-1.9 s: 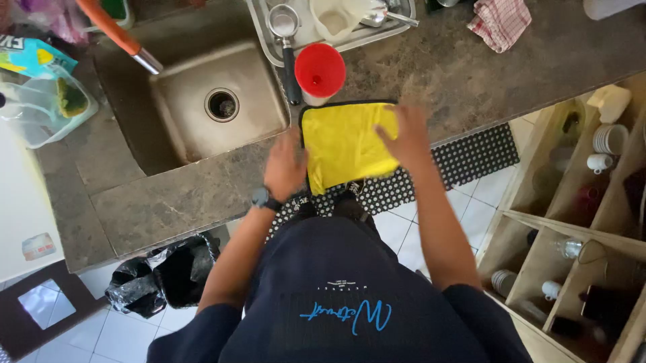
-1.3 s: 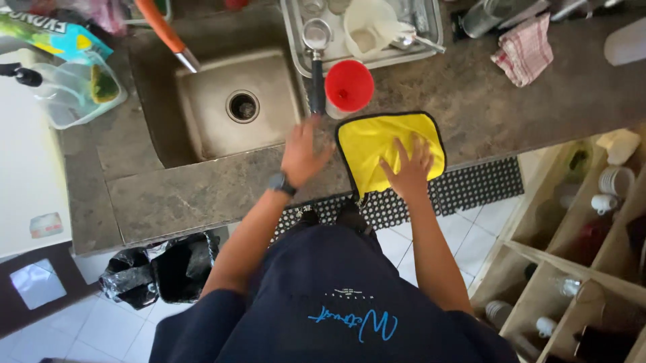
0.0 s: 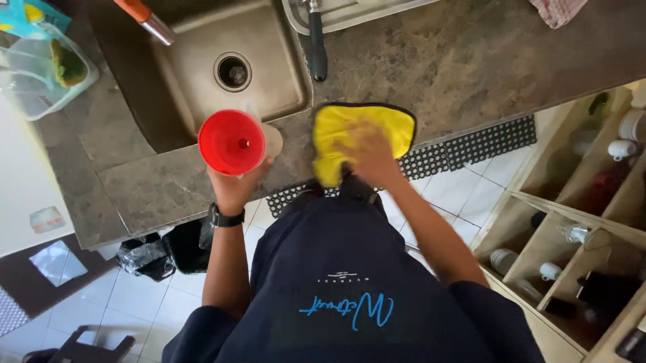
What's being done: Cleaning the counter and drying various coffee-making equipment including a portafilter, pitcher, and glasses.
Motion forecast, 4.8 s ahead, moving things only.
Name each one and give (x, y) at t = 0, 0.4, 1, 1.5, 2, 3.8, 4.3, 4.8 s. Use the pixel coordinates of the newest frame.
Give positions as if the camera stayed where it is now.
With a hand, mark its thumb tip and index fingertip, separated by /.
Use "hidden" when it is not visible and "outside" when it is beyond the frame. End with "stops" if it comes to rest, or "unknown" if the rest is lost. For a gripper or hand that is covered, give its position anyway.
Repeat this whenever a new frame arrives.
yellow cloth with black trim: (361, 139) (361, 119) (390, 103) (403, 82) (378, 80) (416, 92) (434, 83) (463, 72)
plastic jug with red funnel: (236, 142) (248, 144) (276, 143) (285, 146) (278, 146) (283, 135) (295, 143) (286, 142)
left hand: (270, 165)/(233, 136) (278, 165)/(243, 134) (295, 163)/(276, 146) (304, 160)/(283, 142) (295, 155)/(273, 136) (301, 152)/(279, 127) (312, 156)/(302, 154) (308, 163)/(300, 144)
right hand: (346, 156)/(329, 145) (334, 149)/(334, 129) (358, 113)/(364, 83) (361, 80)/(376, 57) (337, 81)/(354, 48) (385, 89)/(410, 70) (406, 80)/(424, 59) (434, 70)/(453, 47)

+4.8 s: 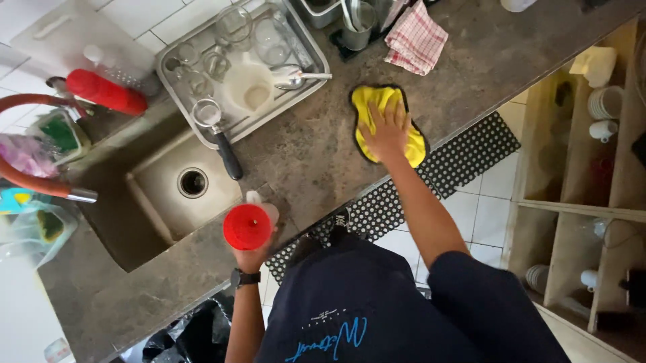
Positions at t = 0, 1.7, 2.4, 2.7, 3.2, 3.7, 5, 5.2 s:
yellow cloth with black trim: (387, 125) (393, 134) (390, 147) (366, 165) (287, 219) (258, 241) (281, 230) (297, 215)
plastic jug with red funnel: (249, 226) (263, 207) (261, 156) (248, 204) (195, 256) (166, 274) (270, 152) (273, 154)
left hand: (274, 239)/(261, 225) (292, 214)/(264, 199) (288, 168)/(267, 156) (279, 213)/(249, 194) (226, 259)/(188, 247) (196, 280)/(160, 263) (282, 177)/(258, 144) (284, 178)/(263, 145)
right hand: (359, 131)/(371, 107) (369, 137)/(375, 115) (367, 158)/(372, 134) (354, 179)/(348, 159) (283, 233)/(272, 212) (255, 254)/(242, 237) (274, 252)/(265, 229) (289, 235)/(282, 211)

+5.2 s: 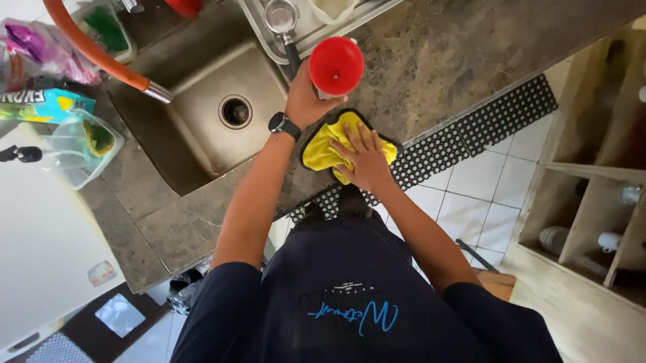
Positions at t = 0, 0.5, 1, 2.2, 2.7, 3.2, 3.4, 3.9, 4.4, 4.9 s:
yellow cloth with black trim: (346, 146) (315, 166) (297, 167) (247, 184) (310, 172) (382, 135) (392, 124) (445, 97) (467, 85) (461, 88)
plastic jug with red funnel: (335, 69) (362, 48) stops
left hand: (344, 99)/(328, 55) (314, 146)/(301, 128) (312, 184)/(304, 162) (277, 181)/(254, 163) (327, 189)/(323, 160) (351, 170)/(349, 148) (363, 155)/(360, 137) (361, 142)/(360, 129) stops
right hand: (335, 168)/(330, 141) (306, 192)/(308, 166) (326, 171)/(322, 153) (354, 146)/(362, 123) (328, 171)/(331, 146) (409, 128)/(427, 106) (371, 149)/(390, 113) (425, 104)/(455, 73) (440, 93)/(461, 64) (435, 96)/(455, 65)

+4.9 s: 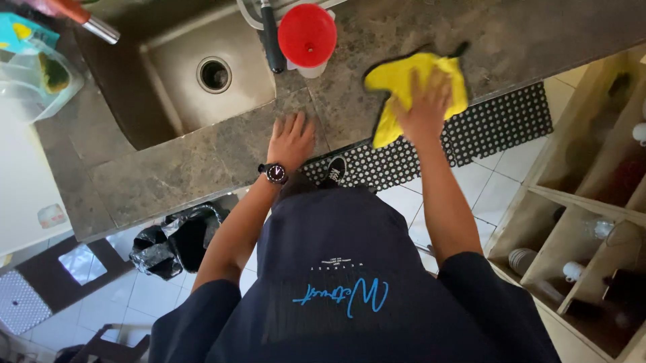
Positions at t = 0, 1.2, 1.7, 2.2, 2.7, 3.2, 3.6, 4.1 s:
yellow cloth with black trim: (416, 94) (369, 104) (329, 124) (258, 136) (259, 139) (312, 137) (348, 117) (380, 87)
left hand: (311, 133)/(313, 119) (275, 155)/(265, 136) (263, 161)/(254, 141) (242, 162)/(234, 144) (291, 162)/(294, 136) (280, 166)/(288, 144) (284, 168)/(285, 150) (283, 164)/(281, 143)
right hand: (390, 99)/(413, 70) (341, 108)/(370, 80) (307, 134)/(324, 104) (255, 159)/(251, 129) (316, 152)/(325, 155) (328, 122)/(342, 130) (310, 139)/(323, 119) (343, 85)/(370, 59)

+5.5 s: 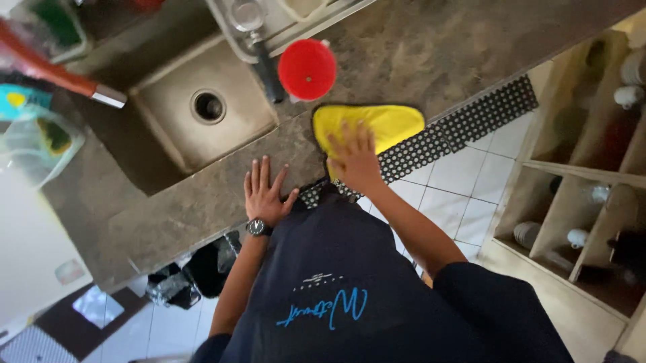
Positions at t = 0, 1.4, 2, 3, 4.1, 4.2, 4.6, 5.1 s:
yellow cloth with black trim: (363, 131) (325, 183) (317, 189) (331, 144) (315, 153) stops
plastic jug with red funnel: (307, 71) (307, 71) (307, 71) (307, 71) (305, 71) (326, 67) outside outside
left hand: (300, 190)/(288, 167) (275, 188)/(272, 174) (257, 189)/(255, 190) (309, 178)/(303, 157) (305, 170)/(304, 153) (309, 167)/(308, 150) (333, 156)/(335, 132) (344, 157)/(344, 134)
right hand: (331, 159)/(330, 131) (376, 160)/(386, 139) (372, 146)/(374, 136) (326, 149)/(345, 111) (300, 106)/(319, 66) (313, 101)/(335, 63) (407, 26)/(451, 3) (421, 20)/outside

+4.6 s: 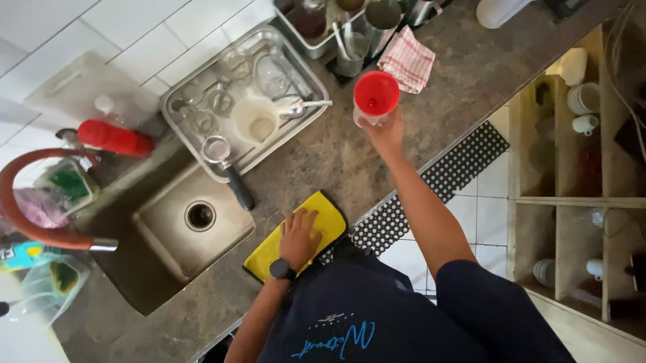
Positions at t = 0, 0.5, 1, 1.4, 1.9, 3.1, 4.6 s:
plastic jug with red funnel: (376, 97) (381, 79) stops
red and white checkered towel: (408, 59) (408, 59) (419, 56) (430, 97) (381, 187) (383, 185) (378, 181)
left hand: (318, 235)/(316, 213) (330, 233)/(325, 213) (332, 228)/(327, 210) (348, 217)/(344, 207) (374, 192)/(363, 182) (315, 179)/(305, 170) (244, 187)/(247, 194)
right hand: (358, 119)/(390, 95) (367, 115)/(392, 88) (405, 93)/(413, 68) (433, 103)/(438, 86) (394, 188)/(388, 185) (383, 159)/(365, 166) (401, 156)/(379, 157)

